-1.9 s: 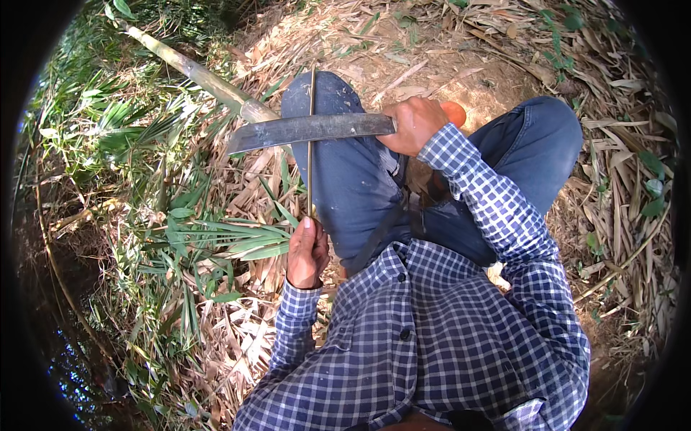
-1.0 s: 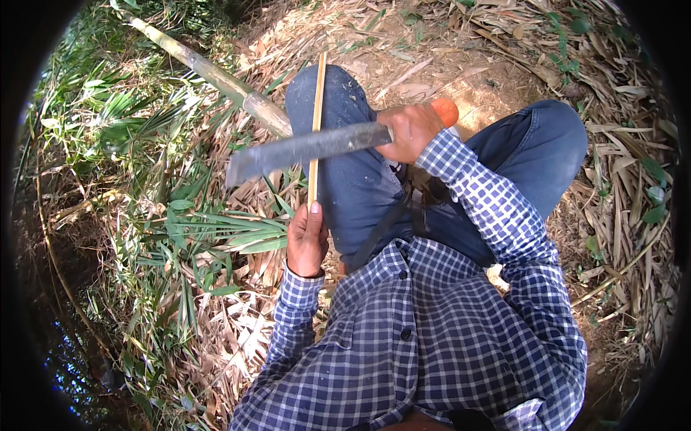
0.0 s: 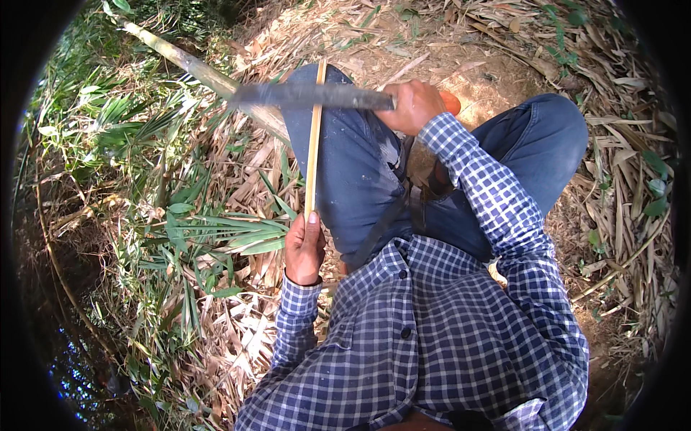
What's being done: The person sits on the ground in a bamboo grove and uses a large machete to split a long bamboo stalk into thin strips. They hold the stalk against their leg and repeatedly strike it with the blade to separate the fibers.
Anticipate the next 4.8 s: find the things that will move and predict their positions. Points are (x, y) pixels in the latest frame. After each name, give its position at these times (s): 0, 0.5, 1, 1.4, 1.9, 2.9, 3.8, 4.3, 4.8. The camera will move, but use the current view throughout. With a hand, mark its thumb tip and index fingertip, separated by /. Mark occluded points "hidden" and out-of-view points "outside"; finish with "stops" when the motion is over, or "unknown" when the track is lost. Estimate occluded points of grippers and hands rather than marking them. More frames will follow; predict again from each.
machete with orange handle: (345, 97) (341, 128) (339, 119) (337, 123) (339, 161) (334, 145) (341, 96) (349, 84) (336, 144)
right hand: (380, 108)/(390, 104) (372, 130)/(385, 126) (371, 124)/(383, 119) (370, 119)/(384, 117) (365, 152)/(377, 144) (364, 146)/(376, 135) (370, 112)/(381, 109) (380, 108)/(389, 106) (366, 144)/(379, 139)

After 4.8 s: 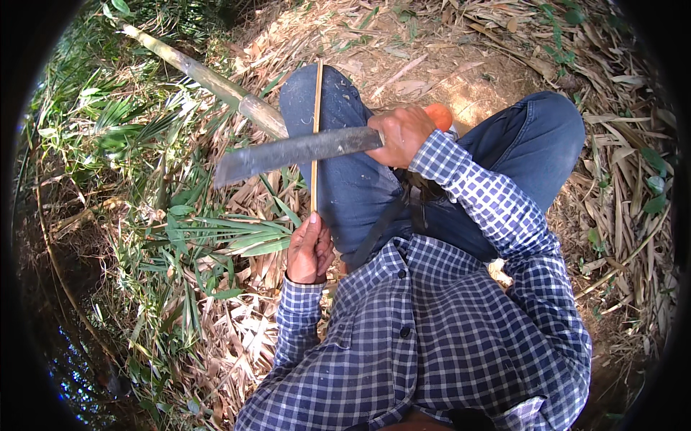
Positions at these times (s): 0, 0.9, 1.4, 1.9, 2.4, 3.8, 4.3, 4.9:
machete with orange handle: (336, 143) (336, 162) (342, 154) (349, 85) (346, 106) (342, 119) (339, 158) (343, 93)
left hand: (311, 213)/(320, 234) (309, 215)/(321, 235) (307, 217)/(320, 236) (307, 217)/(319, 237) (313, 211)/(321, 228) (314, 206)/(322, 196) (315, 211)/(326, 203) (317, 218)/(327, 210)
right hand: (367, 143)/(379, 138) (371, 156)/(377, 146) (371, 144)/(381, 135) (381, 104)/(390, 100) (379, 122)/(391, 117) (375, 132)/(384, 125) (367, 145)/(377, 135) (373, 113)/(381, 110)

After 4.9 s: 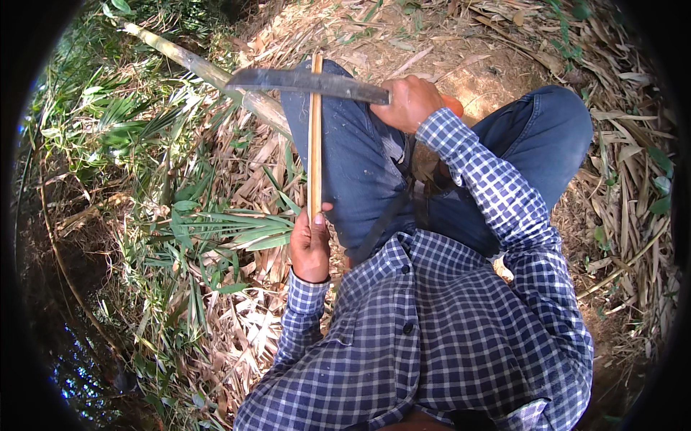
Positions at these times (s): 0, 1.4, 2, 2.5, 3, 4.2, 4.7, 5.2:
machete with orange handle: (343, 87) (339, 139) (375, 46) (416, 13) (459, 24) (458, 28) (462, 27) (465, 31)
thin bamboo strip: (315, 149) (312, 156) (313, 154) (368, 84) (436, 83) (443, 116) (435, 81) (438, 81)
left hand: (319, 214)/(329, 206) (307, 219)/(300, 199) (307, 229)/(302, 212) (344, 155)/(368, 148) (265, 86)/(249, 76) (355, 184)/(357, 180) (425, 85)/(423, 84) (430, 84)/(427, 84)
right hand: (374, 107)/(383, 104) (371, 129)/(382, 122) (394, 79)/(407, 83) (388, 55)/(390, 60) (439, 35)/(431, 42) (435, 39)/(426, 49) stops

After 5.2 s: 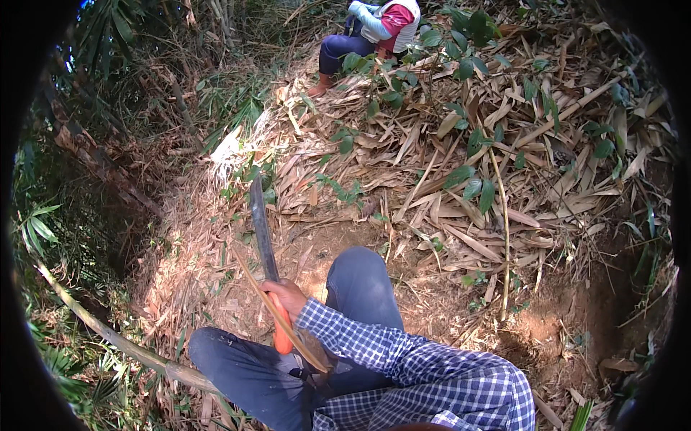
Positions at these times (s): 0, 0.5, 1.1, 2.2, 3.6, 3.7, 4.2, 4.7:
machete with orange handle: (270, 266) (267, 271) (269, 271) (262, 288) (245, 298) (245, 300) (254, 352) (247, 337)
thin bamboo strip: (275, 311) (273, 315) (273, 314) (267, 328) (259, 346) (258, 346) (244, 367) (239, 371)
left hand: (278, 310)/(280, 308) (277, 312)/(279, 309) (274, 321)/(278, 316) outside (273, 370)/(283, 362) (271, 373)/(283, 367) (251, 379)/(264, 379) (251, 391)/(265, 392)
right hand: (259, 285)/(259, 292) (257, 286)/(259, 296) (259, 287)/(261, 297) (254, 306)/(257, 314) (248, 326)/(253, 332) (249, 327)/(255, 331) (275, 346)/(280, 333) (278, 338)/(279, 326)

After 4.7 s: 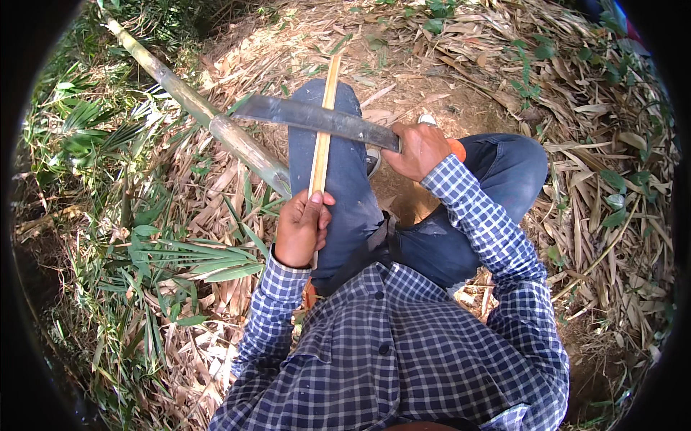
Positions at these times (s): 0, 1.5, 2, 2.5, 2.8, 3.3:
machete with orange handle: (352, 127) (333, 152) (336, 113) (324, 166) (328, 147) (330, 144)
thin bamboo strip: (321, 159) (321, 167) (308, 175) (303, 181) (303, 173) (306, 174)
left hand: (317, 191)/(331, 202) (316, 189)/(332, 200) (304, 215)/(319, 228) (302, 211)/(316, 222) (301, 211)/(316, 221) (303, 219)/(316, 230)
right hand: (389, 151)/(398, 140) (376, 151)/(385, 136) (374, 137)/(384, 127) (368, 166)/(376, 151) (369, 161)/(378, 146) (372, 152)/(380, 138)

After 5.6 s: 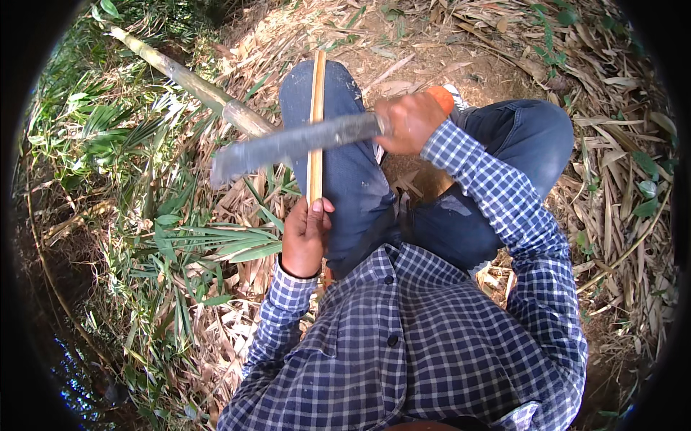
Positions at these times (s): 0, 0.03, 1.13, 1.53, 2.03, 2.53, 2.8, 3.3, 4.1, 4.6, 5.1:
machete with orange handle: (335, 133) (335, 117) (331, 105) (360, 44) (332, 65) (428, 18) (474, 10) (495, 26) (383, 97) (349, 121) (334, 121)
thin bamboo strip: (315, 156) (315, 155) (312, 164) (308, 167) (316, 166) (305, 48) outside (452, 2) (290, 70) (321, 129) (314, 100)
left hand: (316, 201)/(330, 209) (316, 201)/(329, 209) (313, 214)/(326, 224) (309, 219)/(322, 227) (291, 202)/(294, 214) (89, 148)/(95, 133) (378, 142)/(368, 127) (399, 171)/(396, 174) (348, 108)/(360, 103) (322, 149)/(335, 149) (315, 147)/(336, 146)
right hand: (377, 137)/(386, 121) (376, 132)/(386, 116) (373, 120)/(383, 108) (391, 80)/(405, 82) (371, 97)/(375, 76) (411, 43)/(424, 46) (448, 3)/(452, 11) (467, 11)/(468, 24) (370, 123)/(374, 134) (386, 146)/(395, 131) (383, 135)/(387, 118)

